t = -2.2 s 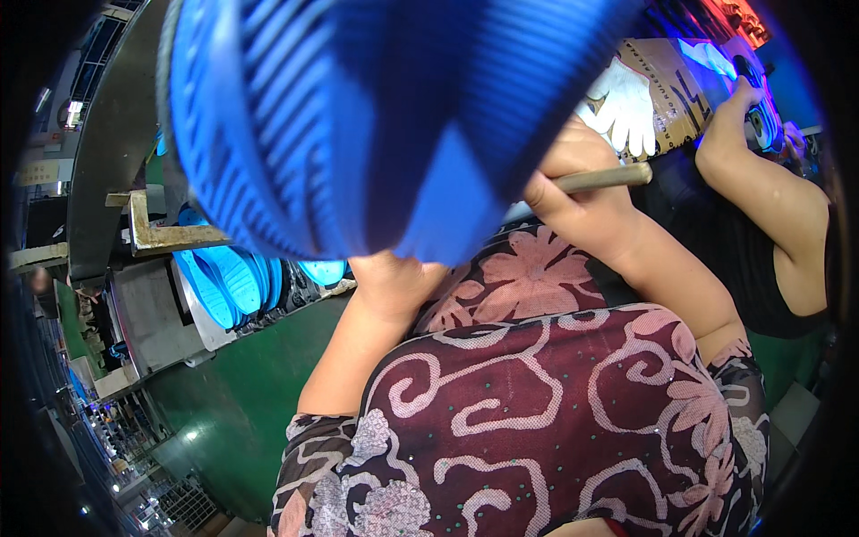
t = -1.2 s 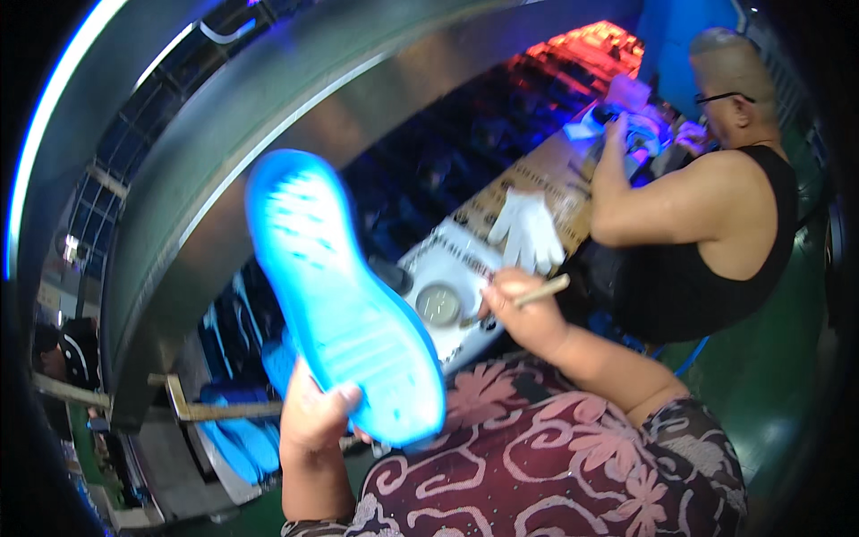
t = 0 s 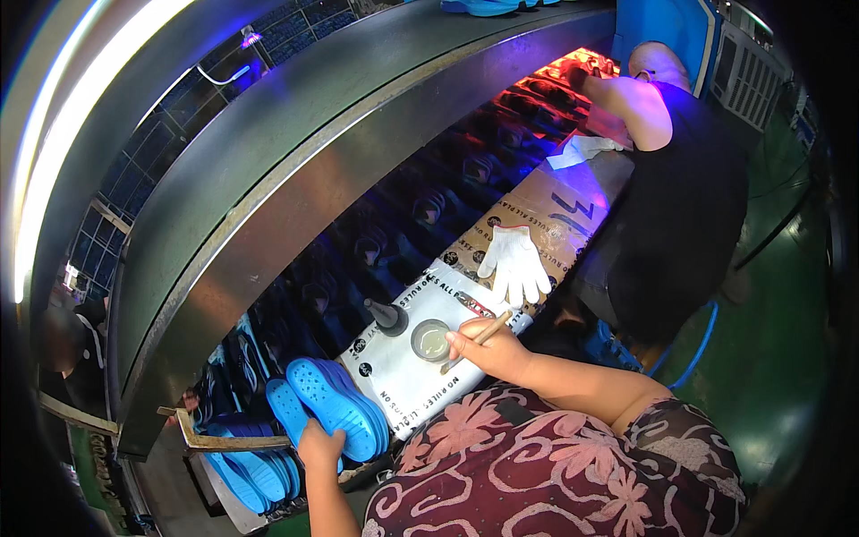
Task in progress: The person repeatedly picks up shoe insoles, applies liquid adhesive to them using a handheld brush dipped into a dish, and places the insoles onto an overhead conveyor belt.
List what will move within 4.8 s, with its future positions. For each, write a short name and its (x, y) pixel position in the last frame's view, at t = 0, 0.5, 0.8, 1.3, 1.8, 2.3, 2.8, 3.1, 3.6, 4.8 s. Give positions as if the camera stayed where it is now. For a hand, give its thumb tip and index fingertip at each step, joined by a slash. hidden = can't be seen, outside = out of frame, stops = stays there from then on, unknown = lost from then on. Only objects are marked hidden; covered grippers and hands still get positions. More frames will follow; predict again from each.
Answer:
wooden-handled glue brush: (476, 341) (475, 346) (458, 324) (312, 88) (283, 100) (282, 102) (279, 101) (280, 99) (263, 96) (458, 344)
left hand: (337, 433)/(317, 429) (333, 441)/(314, 426) (343, 409)/(347, 400) (304, 74)/(320, 92) (282, 84)/(285, 103) (281, 87)/(284, 104) (279, 85)/(282, 103) (283, 82)/(284, 101) (274, 75)/(279, 90) (345, 444)/(315, 430)
right hand: (450, 339)/(455, 355) (448, 343)/(453, 360) (461, 327)/(433, 319) (472, 103)/(489, 43) (519, 12)/(541, 0) (523, 8)/(532, 8) outside/(544, 3) outside/(556, 2) (448, 118)/(441, 114) (446, 333)/(438, 345)

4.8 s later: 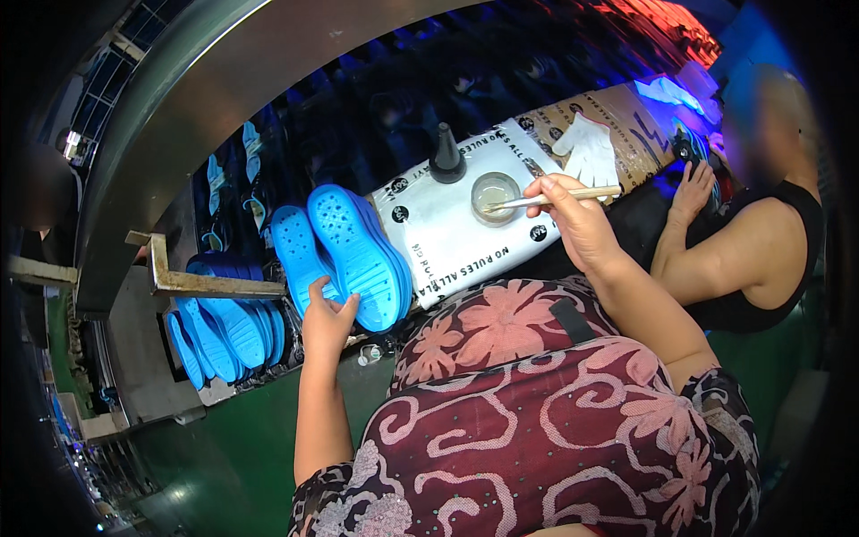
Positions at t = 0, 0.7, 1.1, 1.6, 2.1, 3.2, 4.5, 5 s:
wooden-handled glue brush: (553, 199) (556, 211) (553, 218) (522, 249) (525, 247) (530, 255) (591, 218) (579, 210)
blue shoe sole: (357, 256) (363, 269) (327, 210) (328, 187) (327, 191) (310, 226) hidden hidden
left hand: (354, 301)/(320, 278) (363, 306)/(366, 295) (396, 264)/(367, 241) (418, 265)/(382, 236) (418, 268)/(381, 239) (424, 262)/(396, 240) (310, 265)/(287, 246) (291, 301)/(276, 297)
right hand: (546, 181)/(526, 194) (550, 191)/(533, 208) (528, 203)/(513, 226) (487, 252)/(492, 257) (491, 241)/(498, 247) (490, 246)/(500, 250) (581, 198)/(565, 216) (567, 188)/(557, 210)

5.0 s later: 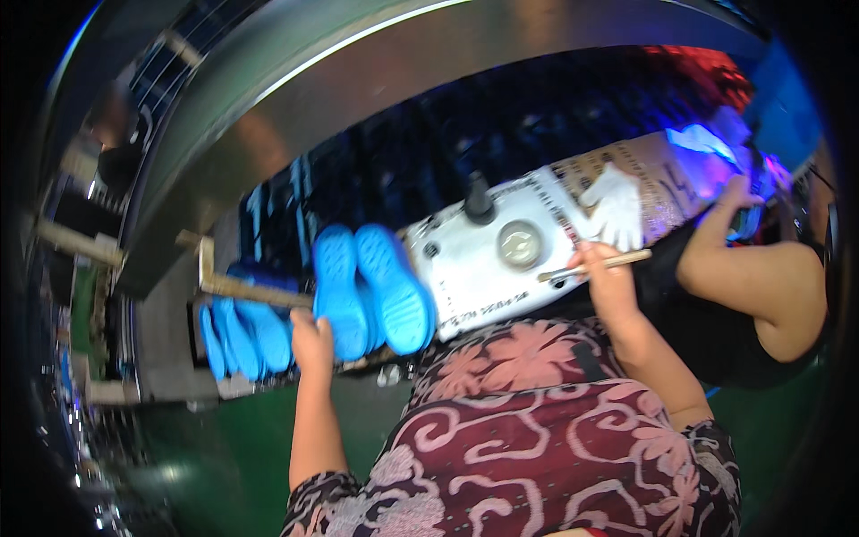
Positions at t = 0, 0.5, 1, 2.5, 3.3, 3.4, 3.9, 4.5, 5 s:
wooden-handled glue brush: (593, 266) (571, 252) (527, 302) (542, 297) (632, 273) (640, 271) (613, 271) (584, 269) (567, 256)
blue shoe sole: (340, 290) (350, 265) (383, 231) (362, 237) (697, 11) outside hidden hidden hidden
blue shoe sole: (392, 287) (392, 287) (392, 287) (392, 287) (392, 287) (392, 287) (392, 287) (387, 286) (359, 274)
left hand: (320, 320)/(307, 314) (397, 306)/(389, 290) (436, 306)/(417, 281) (446, 303)/(436, 278) (667, 13)/(650, 22) outside (392, 286)/(381, 270) (377, 314)/(382, 313) (419, 298)/(405, 278)
right hand: (583, 245)/(573, 264) (557, 230)/(544, 254) (496, 294)/(507, 300) (508, 285)/(519, 292) (624, 250)/(610, 269) (634, 248)/(616, 267) (603, 248)/(589, 268) (573, 246)/(563, 269) (548, 233)/(536, 259)

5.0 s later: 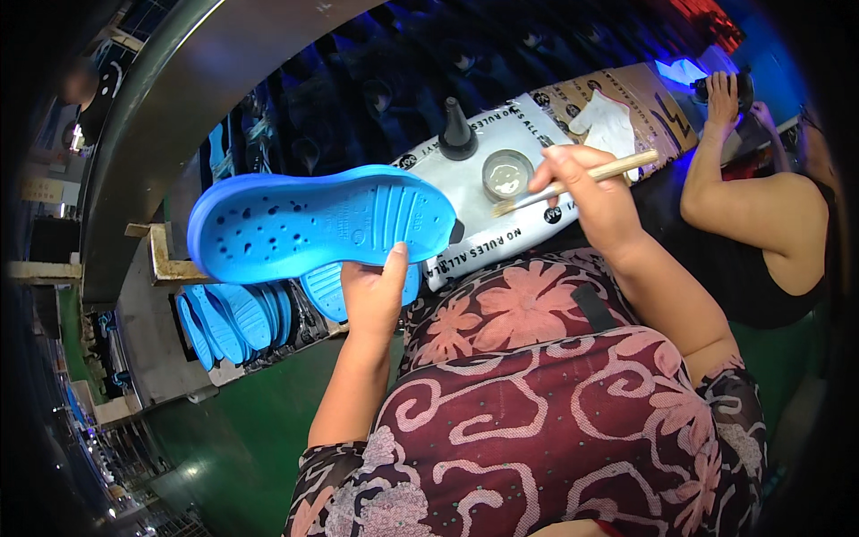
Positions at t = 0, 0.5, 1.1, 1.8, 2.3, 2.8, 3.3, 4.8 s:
wooden-handled glue brush: (574, 183) (538, 232) (548, 229) (550, 229) (547, 233) (605, 197) (651, 198) (535, 166)
blue shoe sole: (326, 226) (332, 171) (332, 168) (317, 173) (315, 180) (299, 154) hidden hidden
blue shoe sole: (329, 289) (329, 289) (329, 289) (329, 289) (329, 289) hidden hidden (333, 266)
left hand: (400, 245)/(381, 223) (421, 239)/(388, 204) (421, 242)/(392, 210) (424, 238)/(398, 211) (426, 242)/(405, 216) (380, 221)/(336, 178) unknown
right hand: (550, 155)/(536, 187) (501, 219)/(509, 231) (510, 219)/(520, 224) (513, 222)/(518, 232) (512, 222)/(519, 235) (584, 171)/(571, 197) (639, 171)/(619, 192) (514, 158)/(520, 168)

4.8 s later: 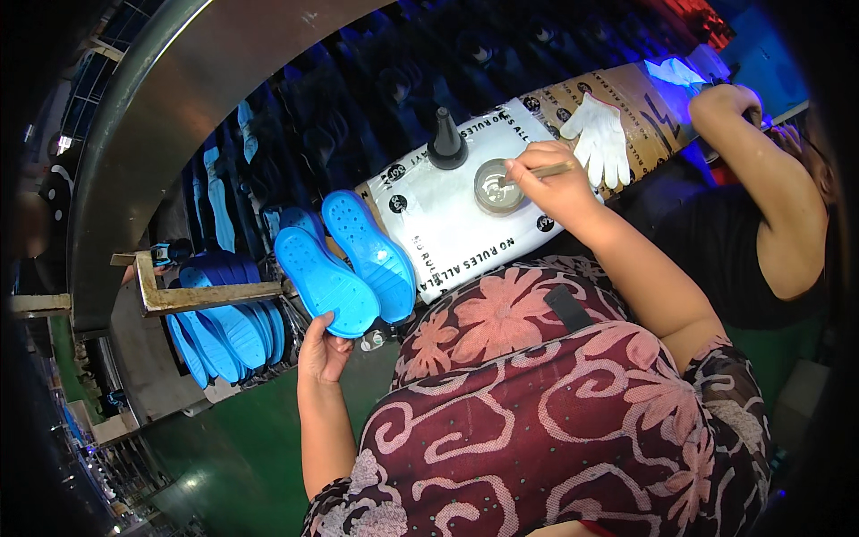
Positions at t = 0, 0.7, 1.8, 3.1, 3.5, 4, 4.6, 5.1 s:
wooden-handled glue brush: (530, 176) (567, 186) (545, 239) (599, 215) (629, 212) (622, 208) (581, 214) (577, 203)
blue shoe sole: (326, 281) (323, 194) (322, 182) (295, 170) (653, 1) hidden hidden hidden
left hand: (329, 313)/(336, 308) (388, 262)/(354, 232) (418, 268)/(384, 239) (385, 252)/(335, 206) (688, 3)/(651, 2) (533, 151)/(518, 118) (359, 287)/(341, 279) (389, 282)/(389, 259)
right hand: (509, 169)/(514, 178) (553, 155)/(537, 185) (498, 234)/(509, 237) (567, 190)/(561, 214) (612, 186)/(597, 208) (612, 184)/(595, 205) (558, 195)/(547, 218) (558, 179)/(548, 205)

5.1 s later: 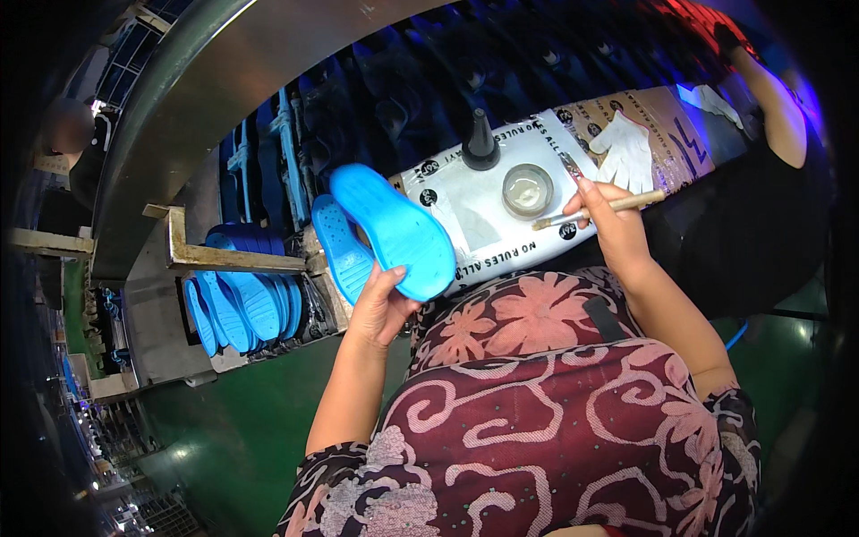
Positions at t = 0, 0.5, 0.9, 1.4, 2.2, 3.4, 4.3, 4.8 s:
wooden-handled glue brush: (597, 211) (562, 235) (565, 239) (554, 252) (547, 258) (652, 233) (617, 218) (552, 183)
blue shoe sole: (392, 231) (387, 155) (385, 158) (392, 165) (355, 208) hidden hidden hidden
blue shoe sole: (344, 250) (344, 250) (344, 250) (344, 250) (344, 250) (344, 250) (344, 250) (393, 250)
left hand: (410, 269)/(412, 248) (450, 243)/(410, 202) (451, 247)/(411, 207) (454, 248)/(410, 209) (456, 251)/(431, 229) (682, 96)/(629, 52) (339, 287)/(321, 281) (369, 300)/(369, 279)
right hand: (580, 185)/(569, 210) (520, 220)/(524, 239) (527, 227)/(538, 239) (517, 249)/(530, 250) (516, 245)/(520, 253) (634, 204)/(619, 224) (604, 198)/(589, 213) (537, 176)/(541, 185)

